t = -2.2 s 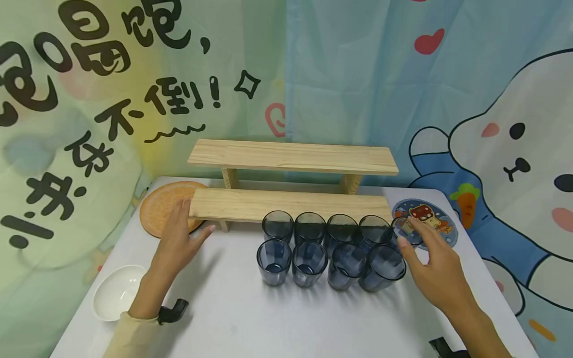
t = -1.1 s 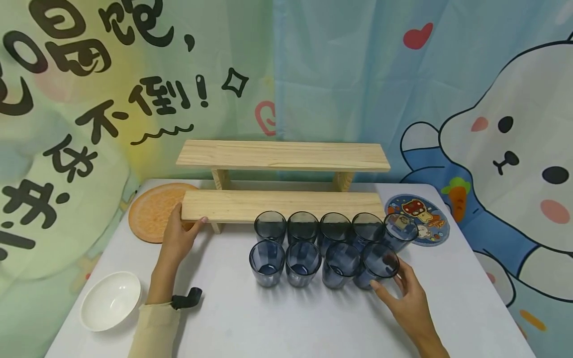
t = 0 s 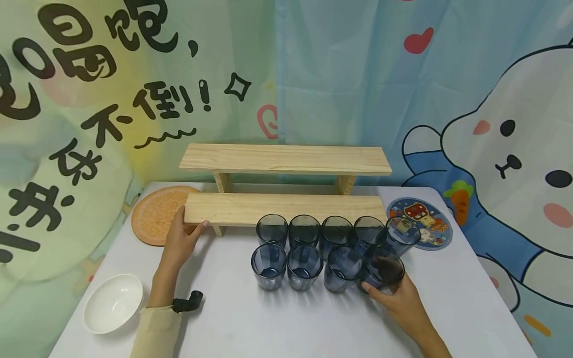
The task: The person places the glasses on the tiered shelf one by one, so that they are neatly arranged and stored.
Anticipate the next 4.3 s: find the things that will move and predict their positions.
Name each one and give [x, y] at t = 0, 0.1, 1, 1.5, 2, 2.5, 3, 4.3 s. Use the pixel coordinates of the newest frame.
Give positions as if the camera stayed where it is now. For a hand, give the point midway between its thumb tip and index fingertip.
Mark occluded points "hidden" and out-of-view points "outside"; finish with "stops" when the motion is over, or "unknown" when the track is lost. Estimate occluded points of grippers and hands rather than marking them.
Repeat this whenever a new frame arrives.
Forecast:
blue translucent glass: [381, 272] [386, 271] [406, 184] [396, 144] [386, 141] stops
right hand: [374, 265] [377, 265] [398, 184] [389, 147] [382, 139] [382, 137] [389, 138] [350, 257]

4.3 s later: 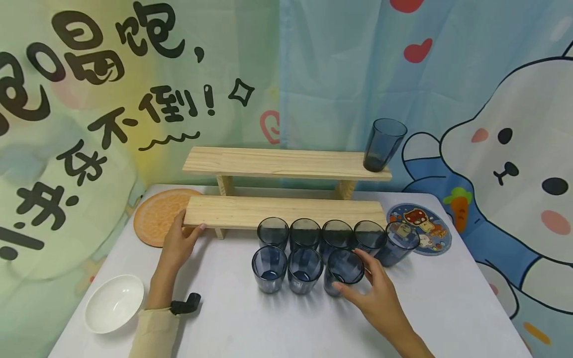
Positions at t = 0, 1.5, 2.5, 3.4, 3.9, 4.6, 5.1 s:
blue translucent glass: [343, 272] [346, 275] [366, 159] [345, 143] stops
right hand: [350, 261] [344, 265] [365, 155] [348, 136] [347, 136] [355, 139] [367, 175]

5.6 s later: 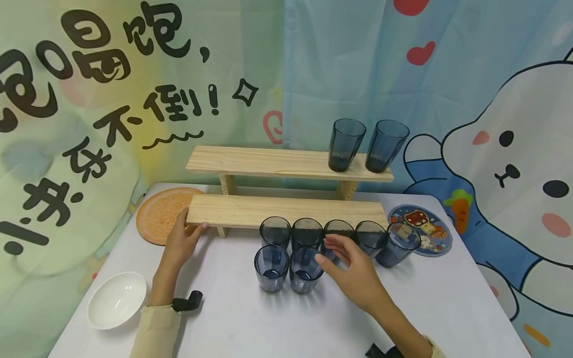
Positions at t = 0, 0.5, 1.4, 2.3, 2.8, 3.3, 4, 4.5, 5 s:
blue translucent glass: [305, 271] [306, 270] [307, 270] [317, 268] [327, 191] [311, 152] [302, 143] stops
right hand: [327, 243] [314, 260] [312, 261] [319, 258] [329, 184] [315, 149] [306, 139] [310, 133] [313, 138]

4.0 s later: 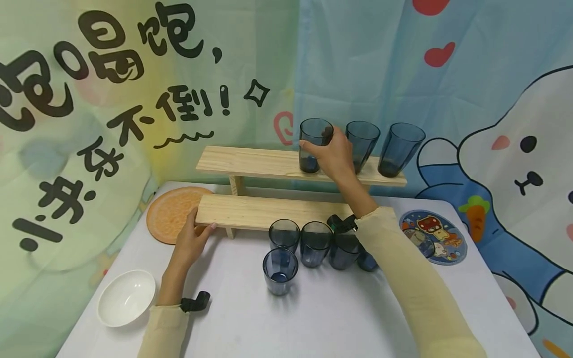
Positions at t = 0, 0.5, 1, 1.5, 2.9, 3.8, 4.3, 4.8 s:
blue translucent glass: [280, 271] [280, 271] [280, 271] [280, 271] [282, 273] [281, 278] [287, 248] [283, 164]
right hand: [317, 140] [321, 135] [325, 140] [312, 205] [287, 267] [285, 271] [290, 240] [288, 157]

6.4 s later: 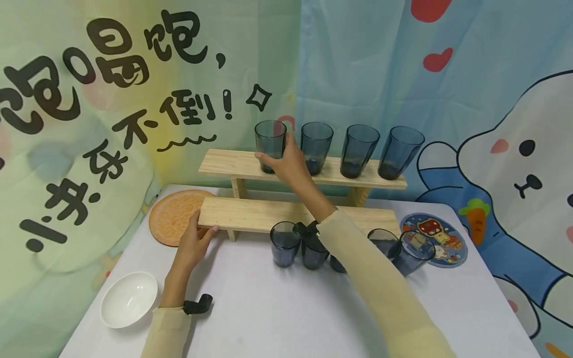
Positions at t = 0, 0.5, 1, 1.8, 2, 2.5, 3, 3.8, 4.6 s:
blue translucent glass: [413, 253] [413, 253] [413, 253] [412, 253] [412, 254] [412, 254] [412, 254] [413, 210] [262, 183]
right hand: [281, 140] [331, 154] [427, 188] [419, 240] [418, 242] [414, 248] [415, 248] [412, 205] [265, 178]

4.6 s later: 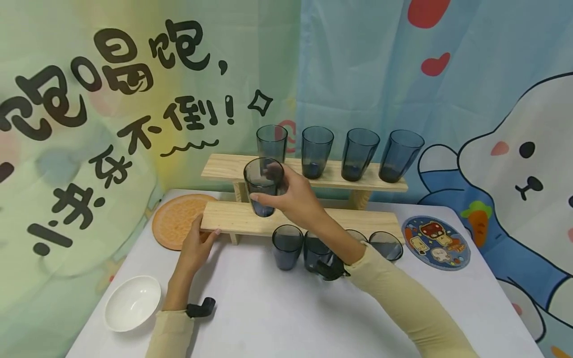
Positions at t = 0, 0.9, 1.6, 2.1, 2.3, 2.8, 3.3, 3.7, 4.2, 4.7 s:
blue translucent glass: [263, 186] [223, 144] [229, 146] stops
right hand: [266, 181] [231, 134] [237, 134] [237, 137] [229, 131] [318, 136] [387, 218] [386, 239] [384, 243] [384, 244]

